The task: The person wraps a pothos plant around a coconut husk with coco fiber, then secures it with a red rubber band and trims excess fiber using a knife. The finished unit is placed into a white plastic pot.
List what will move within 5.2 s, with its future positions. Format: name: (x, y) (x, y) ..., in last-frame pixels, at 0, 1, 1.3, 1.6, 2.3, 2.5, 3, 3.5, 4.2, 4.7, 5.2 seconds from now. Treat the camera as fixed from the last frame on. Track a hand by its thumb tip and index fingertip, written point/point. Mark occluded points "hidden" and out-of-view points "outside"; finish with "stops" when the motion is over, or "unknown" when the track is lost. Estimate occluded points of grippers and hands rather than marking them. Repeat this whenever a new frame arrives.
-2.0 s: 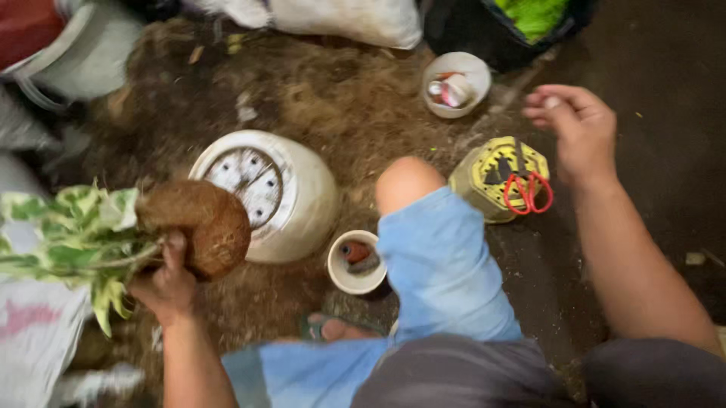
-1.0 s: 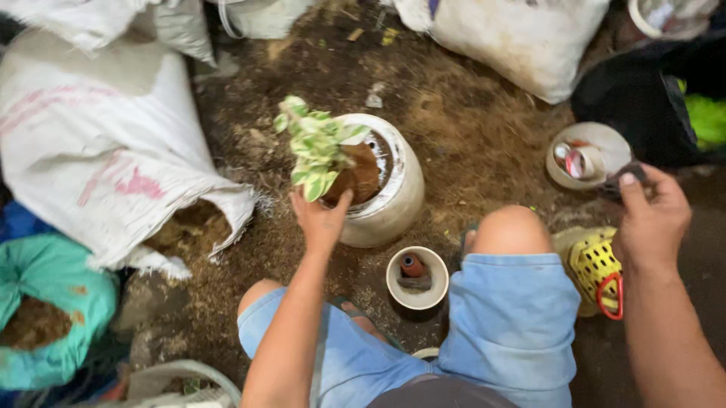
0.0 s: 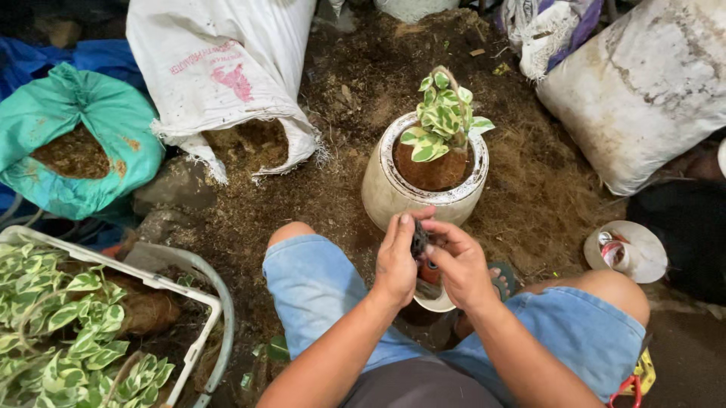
dark flat thread winder: (419, 239) (440, 234) (455, 236) (458, 228) (473, 223) (470, 228) (453, 253) (409, 225) (430, 243) (442, 241) (465, 240)
left hand: (402, 219)/(426, 215) (434, 222)/(437, 213) (443, 224)/(453, 220) (452, 233)/(450, 209) (459, 244)/(458, 230) (463, 249)/(464, 239) (455, 254)/(455, 249) (392, 197)/(407, 190) (418, 210)/(431, 209) (442, 239)/(440, 212) (450, 263)/(450, 243)
right hand: (429, 246)/(425, 225) (453, 239)/(454, 220) (461, 235)/(448, 211) (468, 236)/(481, 206) (465, 233)/(477, 197) (468, 233)/(479, 198) (453, 241)/(466, 200) (424, 285)/(424, 244) (417, 280)/(425, 246) (419, 286)/(438, 235) (445, 279)/(466, 221)

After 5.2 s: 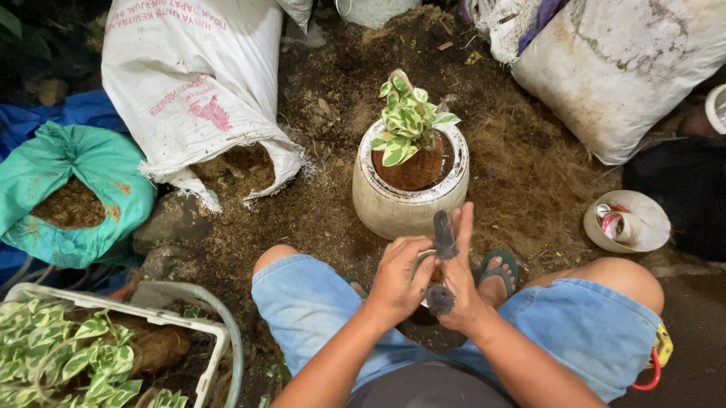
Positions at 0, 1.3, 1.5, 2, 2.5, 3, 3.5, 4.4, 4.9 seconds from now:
pothos in coco fiber ball: (408, 159) (411, 156) (389, 160) (387, 150) (403, 104) (397, 108) (401, 119) (392, 147) (435, 236)
dark flat thread winder: (445, 235) (494, 178) (500, 178) (443, 208) (469, 169) (432, 197) (438, 206) (445, 269) (469, 138)
left hand: (435, 259)/(432, 240) (400, 134)/(399, 135) (379, 143)/(373, 145) (334, 107)/(371, 102) (318, 56)/(371, 56) (316, 65)/(364, 62) (325, 81)/(370, 73) (379, 128)/(371, 113) (412, 218)/(421, 180)
right hand: (428, 277)/(445, 215) (490, 189)/(486, 170) (493, 181)/(489, 165) (444, 209)/(427, 198) (466, 174)/(459, 149) (426, 204)/(420, 201) (428, 208)/(427, 208) (461, 282)/(448, 272) (472, 129)/(463, 127)

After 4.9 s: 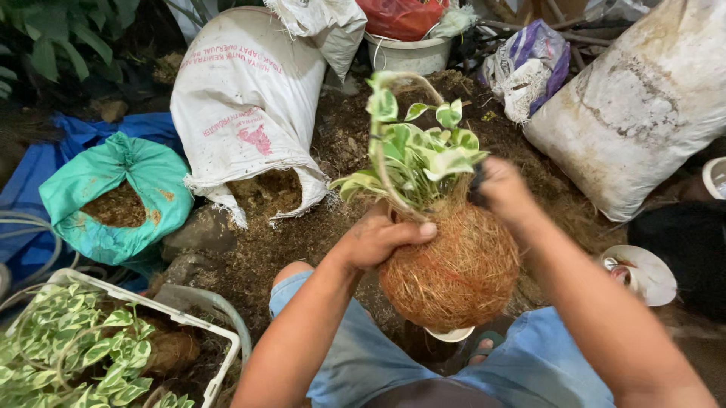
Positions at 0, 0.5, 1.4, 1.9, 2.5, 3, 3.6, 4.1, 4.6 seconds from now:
pothos in coco fiber ball: (446, 256) (406, 216) (422, 244) (414, 226) (435, 279) (426, 243) (438, 270) (421, 236) (438, 274)
dark flat thread winder: (478, 181) (443, 307) (477, 214) (434, 330) (474, 201) (478, 200) (482, 199) (419, 336) (459, 195)
left hand: (429, 231)/(436, 207) (404, 197)/(399, 184) (414, 224)/(413, 226) (409, 211)/(408, 213) (405, 262)/(422, 218) (412, 233)/(415, 196) (433, 264)/(429, 240) (412, 235)/(420, 224) (430, 269)/(426, 244)
right hand: (480, 174)/(472, 172) (459, 322)/(447, 306) (474, 224)/(465, 216) (450, 347)/(431, 327) (467, 207)/(458, 207) (433, 311)/(420, 288) (473, 209)/(467, 206) (428, 346)/(415, 332) (451, 201)/(445, 195)

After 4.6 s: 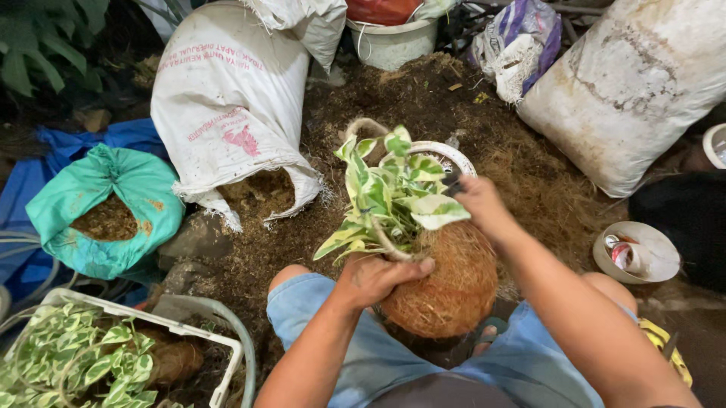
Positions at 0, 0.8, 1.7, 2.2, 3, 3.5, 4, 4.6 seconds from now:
pothos in coco fiber ball: (434, 272) (427, 273) (414, 265) (406, 255) (441, 282) (451, 296) (409, 248) (442, 337)
dark flat thread winder: (454, 186) (478, 203) (459, 218) (432, 341) (485, 201) (474, 246) (463, 292) (464, 256)
left hand: (426, 268)/(421, 242) (422, 267)/(420, 244) (413, 259)/(407, 232) (395, 245)/(392, 237) (406, 265)/(405, 237) (403, 272)/(418, 227) (406, 234)/(392, 197) (420, 302)/(427, 299)
right hand: (445, 192)/(439, 187) (475, 212)/(464, 204) (457, 226)/(446, 214) (433, 349)/(420, 338) (483, 204)/(471, 203) (440, 240)/(433, 238) (481, 312)/(453, 289) (463, 258)/(454, 257)

